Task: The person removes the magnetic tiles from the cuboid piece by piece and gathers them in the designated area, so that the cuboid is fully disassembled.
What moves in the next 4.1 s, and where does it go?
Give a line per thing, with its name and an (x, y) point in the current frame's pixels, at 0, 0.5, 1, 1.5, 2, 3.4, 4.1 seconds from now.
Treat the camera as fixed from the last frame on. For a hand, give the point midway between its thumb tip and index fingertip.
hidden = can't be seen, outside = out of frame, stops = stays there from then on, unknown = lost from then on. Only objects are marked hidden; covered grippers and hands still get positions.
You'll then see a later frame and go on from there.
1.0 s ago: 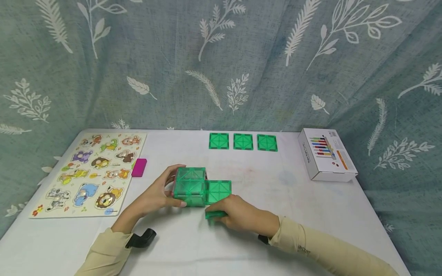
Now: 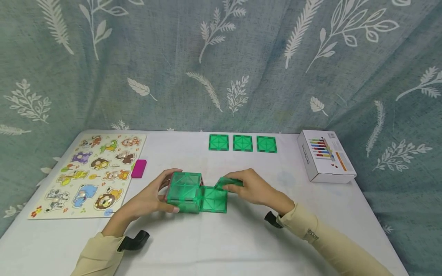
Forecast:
green square magnetic tile: (228, 183) (220, 164) (217, 159) (217, 163) (218, 166) (218, 162) (218, 162)
right hand: (213, 185) (211, 163) (207, 158) (205, 165) (206, 168) (204, 181) (205, 200)

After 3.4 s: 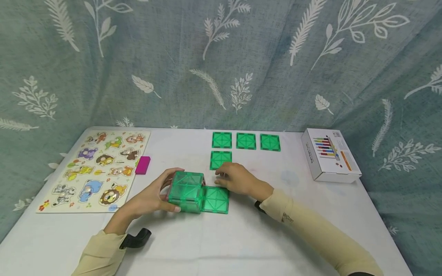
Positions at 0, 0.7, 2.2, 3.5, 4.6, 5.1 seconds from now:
green square magnetic tile: (216, 199) (216, 198) (215, 198) (217, 197) (219, 197) (225, 189)
right hand: (206, 179) (207, 198) (207, 199) (205, 194) (209, 189) (217, 178)

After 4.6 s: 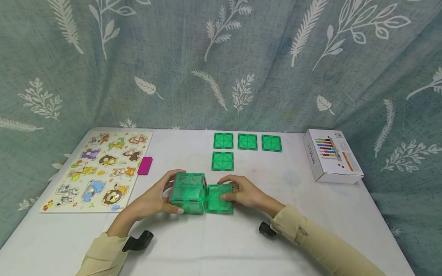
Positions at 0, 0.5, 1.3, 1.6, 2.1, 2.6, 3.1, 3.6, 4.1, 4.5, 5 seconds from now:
green square magnetic tile: (220, 198) (227, 189) (247, 169) (251, 165) (251, 162) (249, 162) (248, 161) (244, 162) stops
right hand: (211, 190) (219, 178) (245, 161) (249, 158) (249, 156) (248, 156) (247, 157) (245, 158) (244, 159) (244, 159) (238, 161)

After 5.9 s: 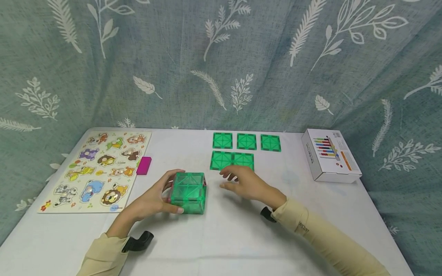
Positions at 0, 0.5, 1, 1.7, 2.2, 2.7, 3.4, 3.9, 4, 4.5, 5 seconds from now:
green square magnetic tile: (188, 186) (193, 188) (196, 186) (197, 187) (197, 185) (196, 186) (211, 167) (247, 157) (255, 155) (269, 156) (268, 156)
magnetic tile cuboid: (189, 197) (194, 199) (198, 199) stops
left hand: (176, 190) (182, 191) (185, 190) stops
right hand: (212, 180) (200, 183) (197, 181) (193, 185) (193, 185) (192, 186) (214, 163) (249, 153) (255, 152) (266, 153) (265, 154)

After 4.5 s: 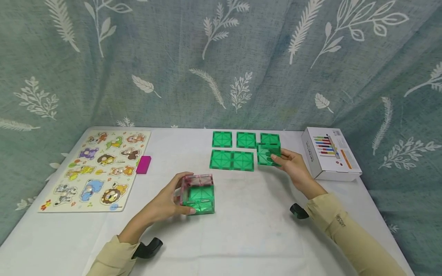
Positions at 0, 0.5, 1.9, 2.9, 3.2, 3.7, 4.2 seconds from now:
right hand: (266, 152) (264, 153) (262, 164) (262, 166) (257, 165) (224, 170) (199, 182)

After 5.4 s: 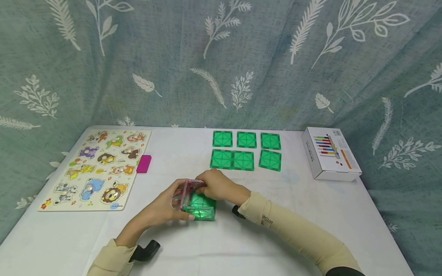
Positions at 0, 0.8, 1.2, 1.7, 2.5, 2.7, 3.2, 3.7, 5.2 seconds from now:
pink square magnetic tile: (198, 185) (199, 184) (199, 183) (199, 183) (208, 174) (211, 175) (218, 178) (219, 181) (217, 185)
magnetic tile cuboid: (200, 203) (199, 203) (199, 203) (199, 203) (200, 205) (200, 206) (195, 208) (194, 210) (193, 215)
left hand: (185, 197) (185, 195) (184, 195) (185, 195) (185, 200) (184, 200) (180, 203) (179, 205) (177, 210)
right hand: (188, 190) (187, 188) (188, 188) (188, 186) (197, 174) (199, 174) (206, 170) (206, 174) (203, 180)

